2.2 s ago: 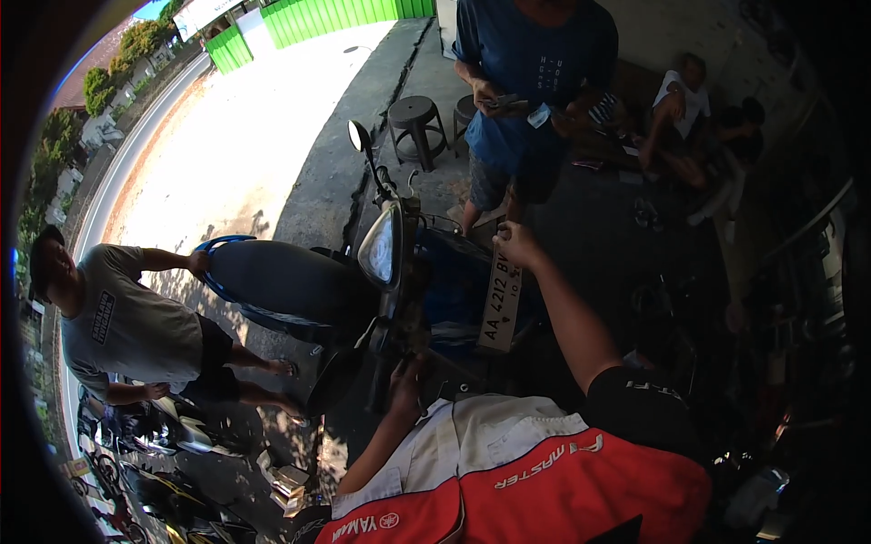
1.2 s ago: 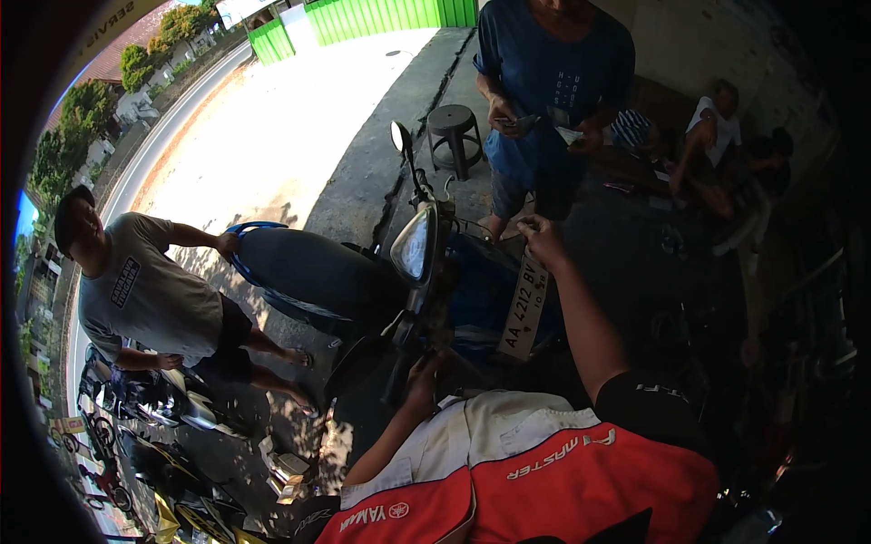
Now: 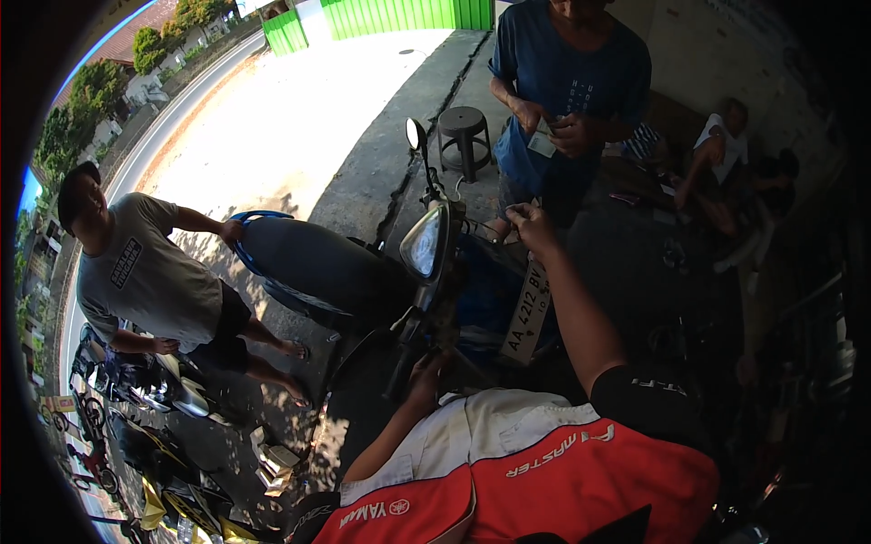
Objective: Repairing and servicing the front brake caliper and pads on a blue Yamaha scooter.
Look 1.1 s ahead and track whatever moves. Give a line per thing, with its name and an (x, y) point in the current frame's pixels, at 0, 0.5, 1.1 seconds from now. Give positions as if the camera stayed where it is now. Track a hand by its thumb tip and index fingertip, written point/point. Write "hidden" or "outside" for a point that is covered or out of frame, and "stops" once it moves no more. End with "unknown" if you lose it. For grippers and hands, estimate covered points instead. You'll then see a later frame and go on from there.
right hand: (509, 211)/(507, 213) (522, 204)/(521, 205) (538, 157)/(539, 168)

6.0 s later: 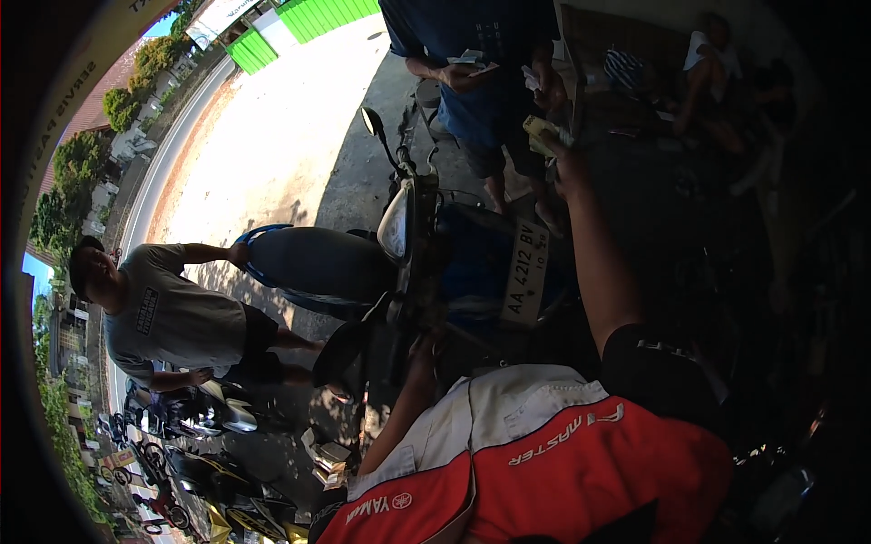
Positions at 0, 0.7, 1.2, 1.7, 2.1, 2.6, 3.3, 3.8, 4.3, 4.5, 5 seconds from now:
bundle of banknotes: hidden hidden (537, 108) (536, 280) (533, 318) (543, 370) (558, 418) (599, 530) (578, 459) hidden hidden
yellowish folded banknote: (542, 133) (508, 106) hidden hidden hidden hidden hidden hidden hidden hidden hidden
left hand: (436, 331)/(441, 326) (439, 333)/(441, 327) (435, 342)/(436, 334) (436, 327)/(442, 320) (438, 328)/(443, 320) (441, 322)/(446, 311) (438, 325)/(441, 314) (435, 327)/(438, 316) (444, 323)/(451, 315) (442, 324)/(450, 315) (453, 319)/(462, 313)
right hand: (545, 133)/(542, 129) (530, 98)/(535, 93) (531, 104)/(534, 98) (539, 238)/(527, 249) (565, 273)/(527, 300) (547, 366)/(537, 347) (553, 423)/(543, 399) (598, 515)/(572, 515) (586, 462)/(582, 444) (593, 470)/(571, 452) (579, 476)/(551, 458)

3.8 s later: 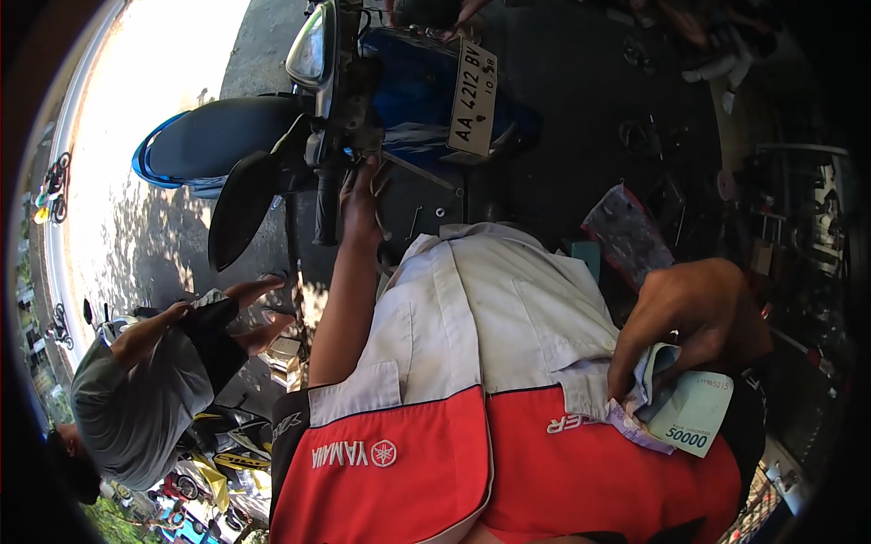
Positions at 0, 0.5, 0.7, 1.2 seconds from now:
bundle of banknotes: (667, 405) (611, 307) hidden hidden
left hand: (372, 160)/(373, 149) (383, 154)/(390, 145) (382, 156)/(389, 146) (392, 150)/(402, 146)
right hand: (657, 384)/(630, 387) (626, 312)/(615, 286) (640, 322)/(603, 298) (645, 331)/(602, 306)

